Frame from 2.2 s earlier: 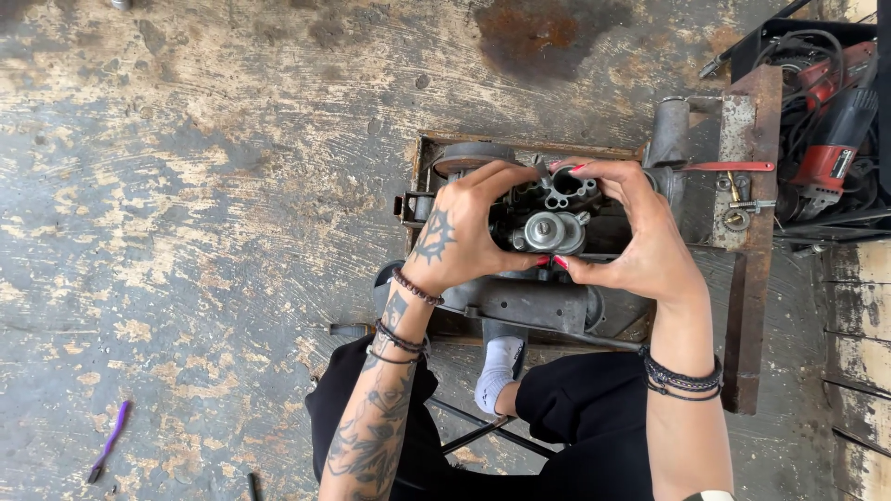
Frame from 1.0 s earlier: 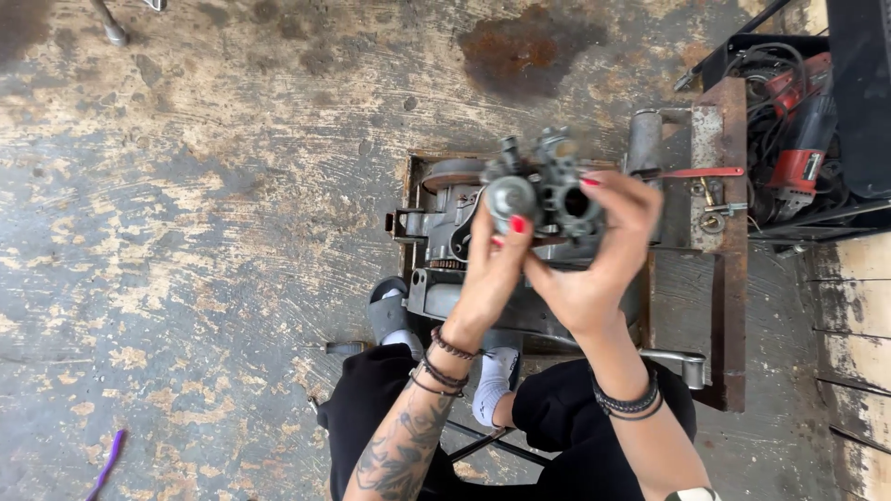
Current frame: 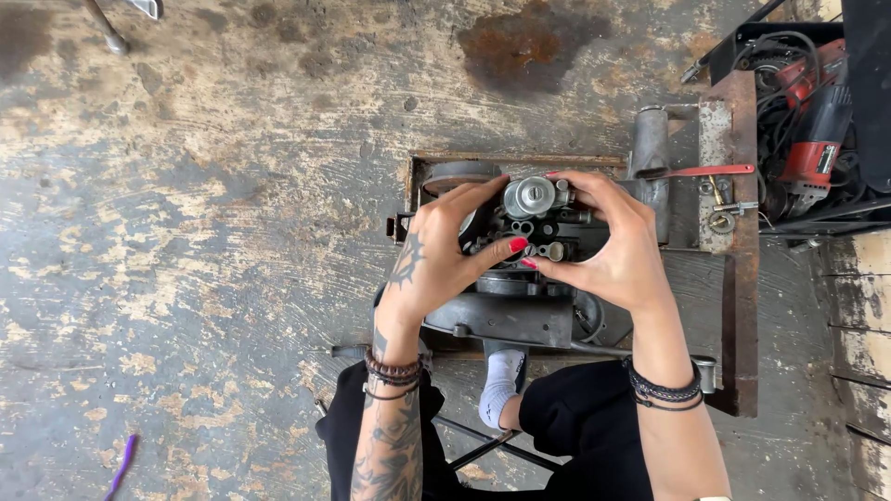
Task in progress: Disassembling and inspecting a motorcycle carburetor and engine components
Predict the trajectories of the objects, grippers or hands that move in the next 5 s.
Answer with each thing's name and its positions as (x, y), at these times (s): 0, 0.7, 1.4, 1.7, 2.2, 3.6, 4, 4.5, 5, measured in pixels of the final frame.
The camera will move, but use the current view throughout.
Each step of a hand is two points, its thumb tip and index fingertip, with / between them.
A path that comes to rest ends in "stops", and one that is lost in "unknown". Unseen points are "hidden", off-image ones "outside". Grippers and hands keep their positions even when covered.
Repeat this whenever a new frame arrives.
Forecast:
gray metal carburetor: (536, 223) (513, 225) stops
left hand: (525, 239)/(510, 177) (507, 269)/(502, 181) (509, 252)/(501, 179) (507, 258)/(503, 184) (508, 256)/(506, 187) (527, 257)/(510, 188) (521, 244)/(506, 190) (494, 226)/(507, 185) (495, 242)/(505, 174)
right hand: (529, 258)/(552, 178) (518, 261)/(529, 176) (563, 226)/(563, 210) (561, 223)/(562, 215) (560, 222)/(561, 213) (552, 220)/(551, 206) (553, 220)/(554, 212) (555, 222)/(551, 212) (578, 216)/(598, 162)

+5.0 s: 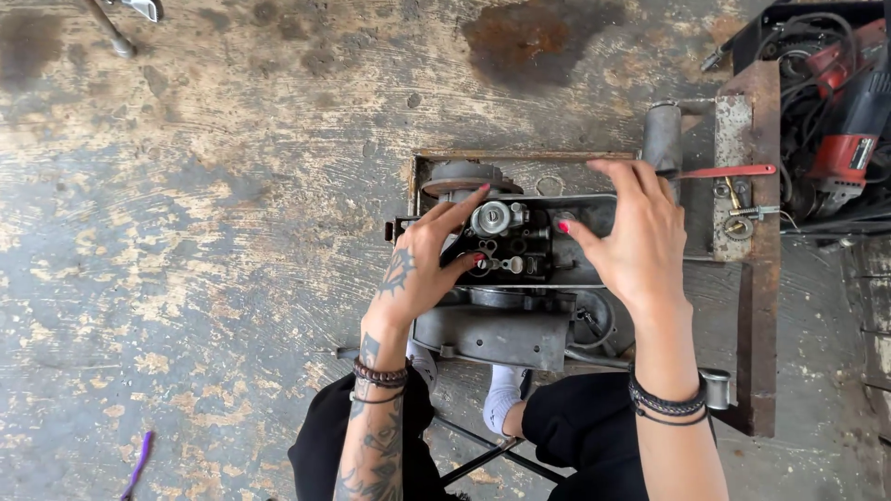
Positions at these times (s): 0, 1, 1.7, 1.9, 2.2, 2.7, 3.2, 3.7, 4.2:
gray metal carburetor: (504, 241) (506, 240) (517, 241) (516, 241) (529, 242) stops
left hand: (481, 257)/(490, 186) (484, 254)/(481, 181) (460, 253)/(507, 194) (452, 242)/(502, 196) (513, 225)/(505, 193) (515, 228)/(519, 199) (520, 225)/(520, 200) (521, 229)/(516, 202) (501, 233)/(517, 205)
right hand: (572, 228)/(593, 170) (551, 236)/(591, 179) (708, 198)/(726, 147) (884, 335)/(866, 312) (733, 464)/(714, 450) (667, 436)/(652, 406) (666, 444)/(656, 428) (606, 395)/(608, 386) (729, 441)/(718, 435)

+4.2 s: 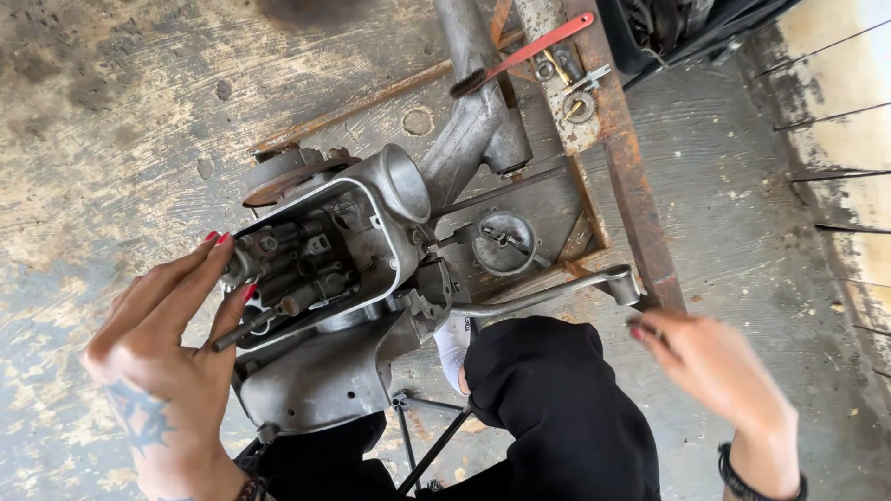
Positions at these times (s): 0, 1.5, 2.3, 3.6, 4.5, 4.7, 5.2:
gray metal carburetor: (290, 274) (257, 281) (265, 274) (201, 422) outside outside (264, 478)
left hand: (239, 276)/(226, 240) (299, 321)/(205, 229) (279, 312)/(210, 229) (262, 496)/(154, 324) (219, 478)/(240, 417) (222, 473)/(226, 421) (261, 433)/(234, 360)
right hand: (641, 337)/(633, 331) (316, 271)/(311, 229) (314, 256)/(311, 234) (254, 418)/(251, 396) (597, 66)/(596, 42) (587, 62)/(580, 44) (598, 81)/(590, 58)

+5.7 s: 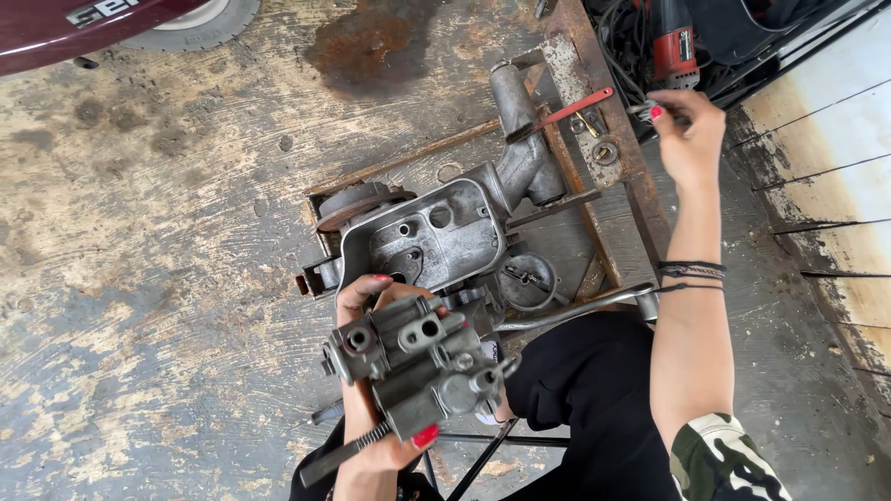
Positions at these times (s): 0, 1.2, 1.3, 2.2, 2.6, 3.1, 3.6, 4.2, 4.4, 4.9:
gray metal carburetor: (415, 362) (412, 323) (409, 314) (477, 314) (483, 337) (488, 315) (445, 370) (456, 398) (467, 413) (466, 437)
spring-loaded choke plunger with brass tip: (646, 109) (541, 167) (537, 187) (517, 343) (517, 257) (564, 266) (610, 341) (605, 369) (598, 400) (640, 430)
left hand: (403, 336)/(380, 283) (420, 367)/(383, 299) (406, 360)/(369, 300) (441, 355)/(444, 280) (461, 430)/(444, 281) (417, 328)/(452, 262) (325, 426)/(418, 271) outside/(439, 296) outside/(453, 307) (374, 448)/(483, 344)
right hand: (655, 116)/(648, 95) (559, 166)/(551, 129) (547, 181)/(554, 142) (544, 309)/(557, 264) (541, 245)/(543, 202) (580, 249)/(592, 198) (632, 285)/(655, 270) (634, 318)/(677, 299) (631, 342)/(670, 336) (674, 428)/(687, 378)

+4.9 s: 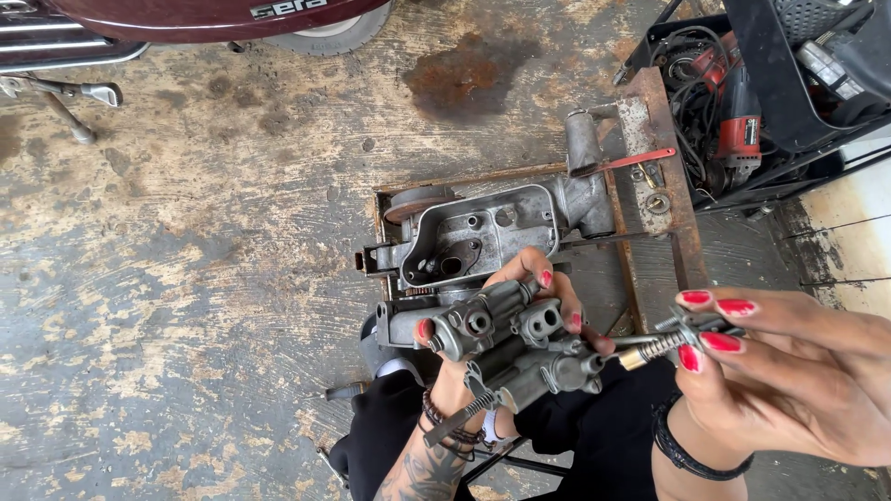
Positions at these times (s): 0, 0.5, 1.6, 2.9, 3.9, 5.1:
gray metal carburetor: (518, 348) (536, 361) (532, 353) (521, 346) (532, 348) (549, 347)
spring-loaded choke plunger with brass tip: (664, 344) (621, 339) (605, 329) (574, 327) (594, 330) (622, 325)
left hand: (450, 334)/(543, 288) (444, 357)/(562, 304) (456, 363)/(555, 295) (442, 325)/(548, 288) (452, 332)/(562, 288) (475, 335)/(570, 289)
right hand: (688, 379)/(706, 336) (650, 363)/(658, 333) (606, 336)/(631, 330) (601, 339)/(614, 300) (598, 329)/(598, 322) (640, 330)/(658, 317)

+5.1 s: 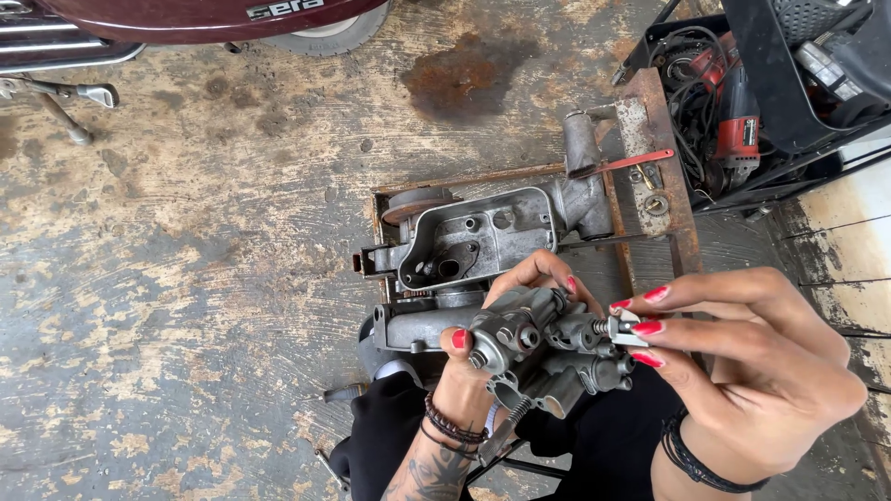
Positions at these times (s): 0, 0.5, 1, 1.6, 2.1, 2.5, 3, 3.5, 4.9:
gray metal carburetor: (546, 351) (545, 345) (551, 345) (549, 348) (555, 342) (552, 339) (549, 338) (544, 334) (502, 346)
spring-loaded choke plunger with brass tip: (620, 328) (613, 322) (614, 329) (609, 334) (638, 318) (633, 314) (621, 311) (597, 303) (625, 245)
left hand: (471, 338)/(567, 291) (469, 333)/(568, 289) (474, 328)/(573, 288) (481, 329)/(579, 291) (479, 322)/(582, 292) (478, 318)/(578, 287) (479, 315)/(573, 285) (475, 311)/(569, 279) (437, 312)/(523, 274)
right hand: (637, 334)/(655, 320) (640, 329)/(638, 304) (634, 323)/(633, 314) (638, 353)/(633, 331) (643, 343)/(673, 322) (639, 326)/(665, 315) (625, 319)/(646, 309) (611, 306)/(609, 306) (639, 258)/(629, 221)

